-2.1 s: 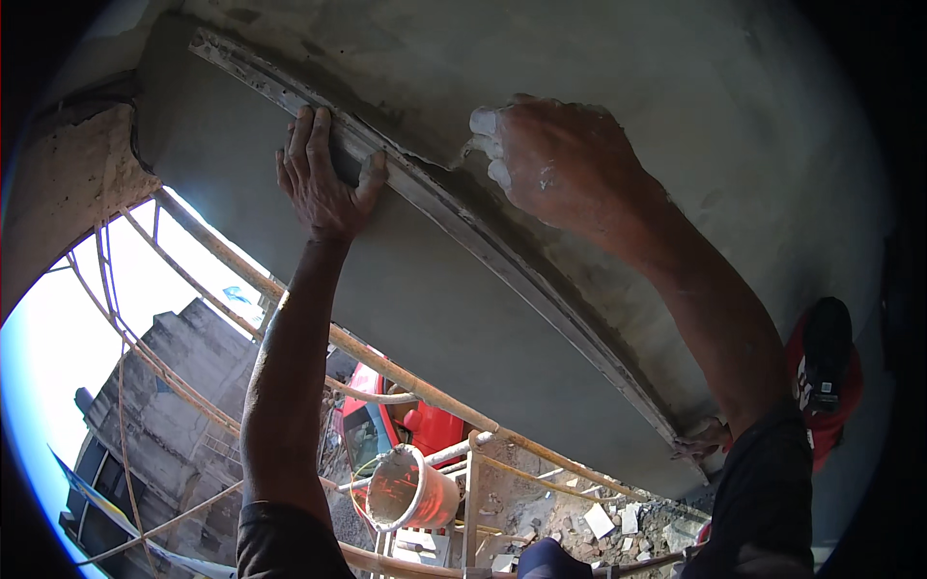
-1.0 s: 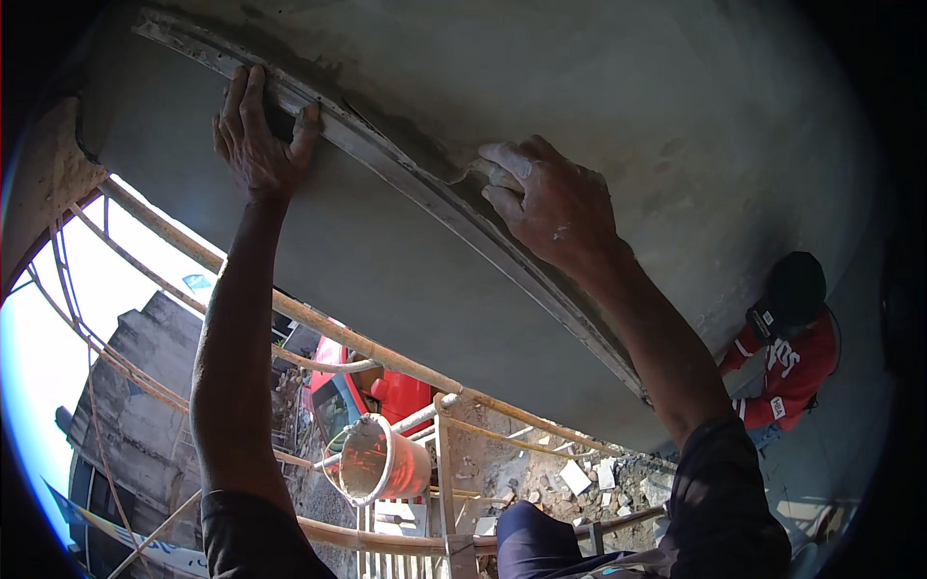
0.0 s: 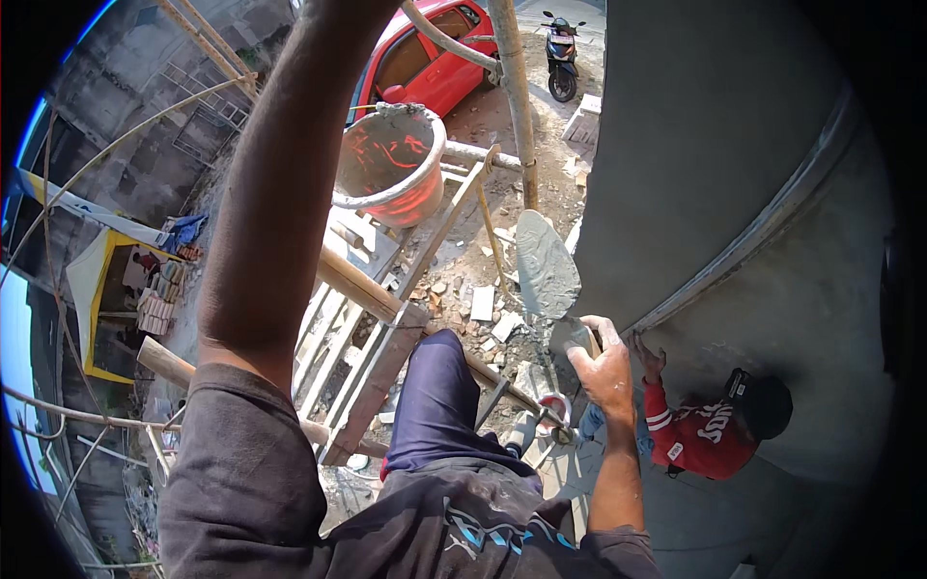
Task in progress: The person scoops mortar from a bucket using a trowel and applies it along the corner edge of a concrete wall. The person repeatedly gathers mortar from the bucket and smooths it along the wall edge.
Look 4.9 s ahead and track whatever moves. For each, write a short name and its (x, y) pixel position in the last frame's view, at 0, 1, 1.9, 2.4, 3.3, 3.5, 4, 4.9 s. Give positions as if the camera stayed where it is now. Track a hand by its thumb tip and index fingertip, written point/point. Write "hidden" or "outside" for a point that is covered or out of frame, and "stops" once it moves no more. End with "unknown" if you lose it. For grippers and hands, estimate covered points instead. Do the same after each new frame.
metal mortar trowel: (553, 287) (411, 171) (403, 170) (510, 160) hidden hidden hidden hidden
right hand: (575, 350)/(583, 324) (431, 177)/(445, 169) (426, 184)/(437, 193) (547, 220)/(546, 204) (860, 303)/(869, 283) unknown

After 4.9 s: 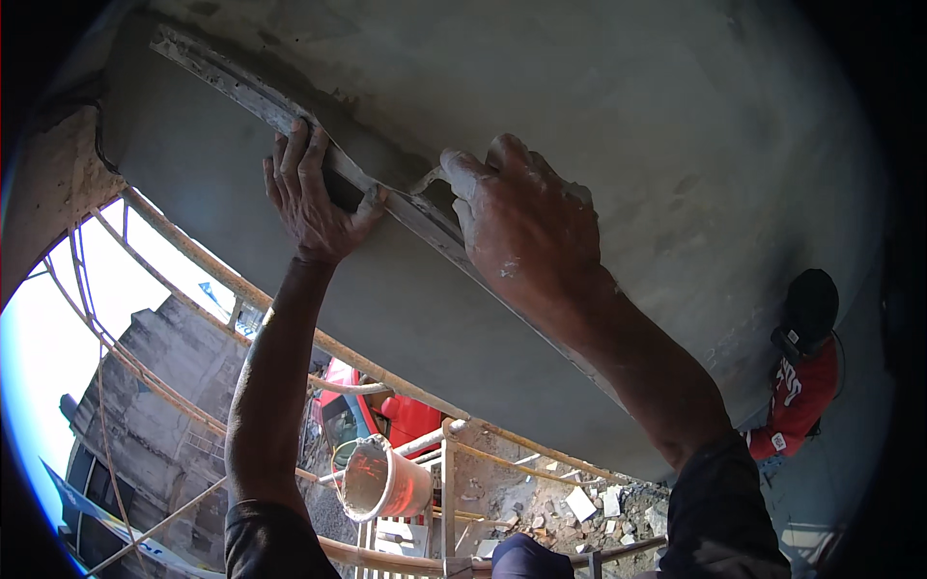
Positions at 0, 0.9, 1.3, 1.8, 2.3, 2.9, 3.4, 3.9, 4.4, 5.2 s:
metal mortar trowel: (388, 165) (282, 82) (340, 113) (469, 214) (510, 235) (447, 164) (523, 267) (558, 298) (522, 270) (346, 130)
right hand: (477, 203)/(476, 182) (371, 91)/(368, 77) (427, 104)/(413, 90) (531, 242)/(528, 214) (562, 265)/(563, 231) (515, 191)/(512, 158) (581, 292)/(577, 265) (608, 334)/(611, 303) (576, 304)/(574, 275) (392, 113)/(400, 88)

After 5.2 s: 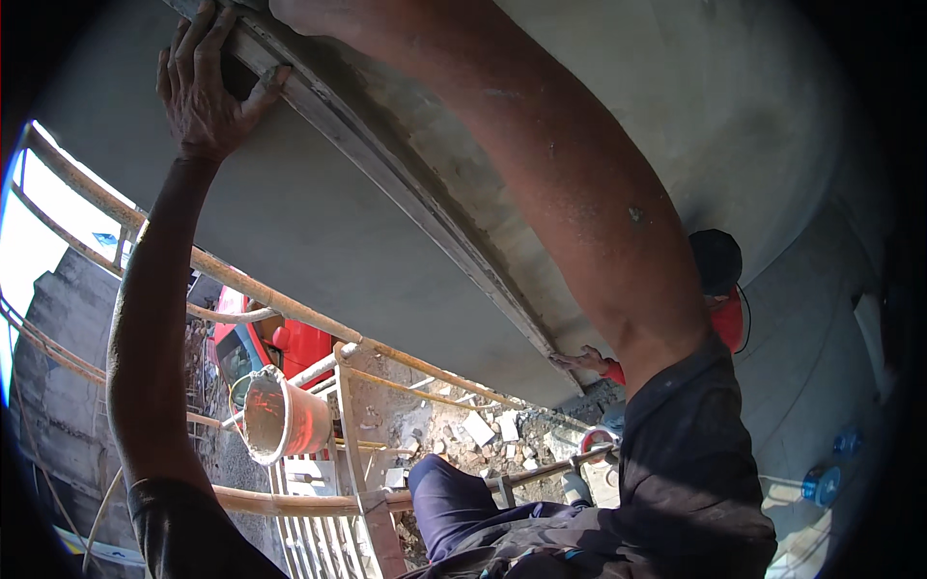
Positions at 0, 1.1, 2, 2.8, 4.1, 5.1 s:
metal mortar trowel: (258, 7) (448, 186) outside (340, 12) outside outside
left hand: (288, 62)/(233, 5) (294, 73)/(235, 11) stops
right hand: outside (514, 233)/(517, 190) outside (421, 55)/(428, 22) outside outside

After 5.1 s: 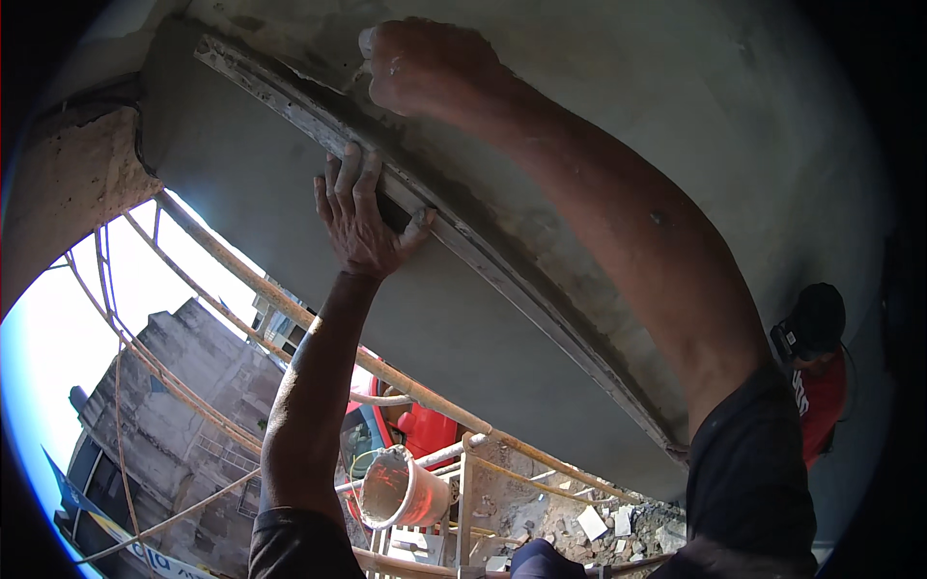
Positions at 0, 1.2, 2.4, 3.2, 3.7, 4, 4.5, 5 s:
metal mortar trowel: (330, 84) (610, 365) (624, 360) (621, 363) (597, 351) (506, 226) (565, 301) (663, 454)
right hand: (395, 82)/(397, 72) (646, 399)/(649, 380) (652, 385)/(658, 364) (648, 387)/(653, 366) (633, 376)/(634, 351) (565, 258)/(566, 222) (610, 324)/(609, 298) (682, 481)/(691, 461)

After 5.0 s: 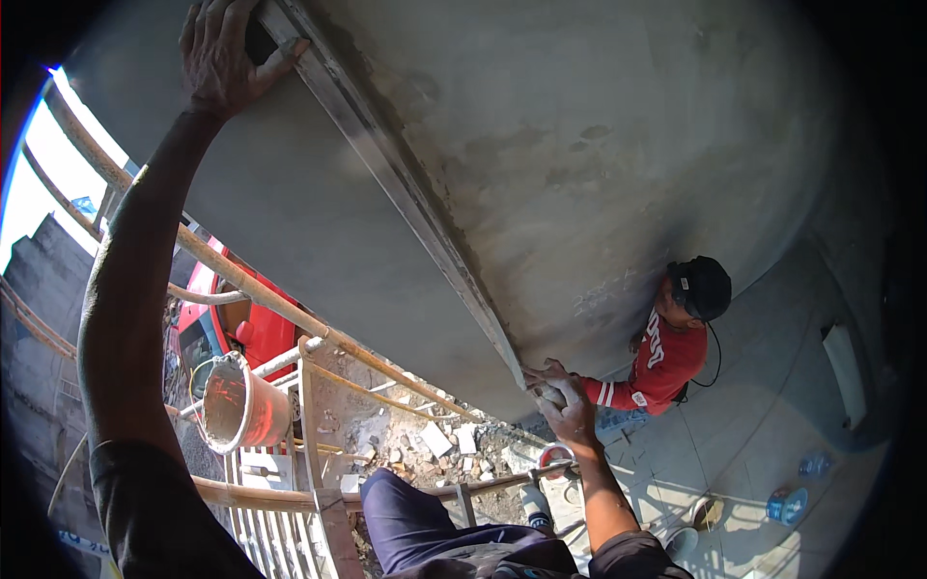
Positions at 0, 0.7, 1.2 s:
metal mortar trowel: (519, 369) (545, 405) (492, 439)
left hand: (303, 39)/outside (378, 389)/(348, 269) (82, 407)/(62, 414)
right hand: (541, 399)/(550, 379) (566, 447)/(577, 427) (527, 472)/(530, 449)

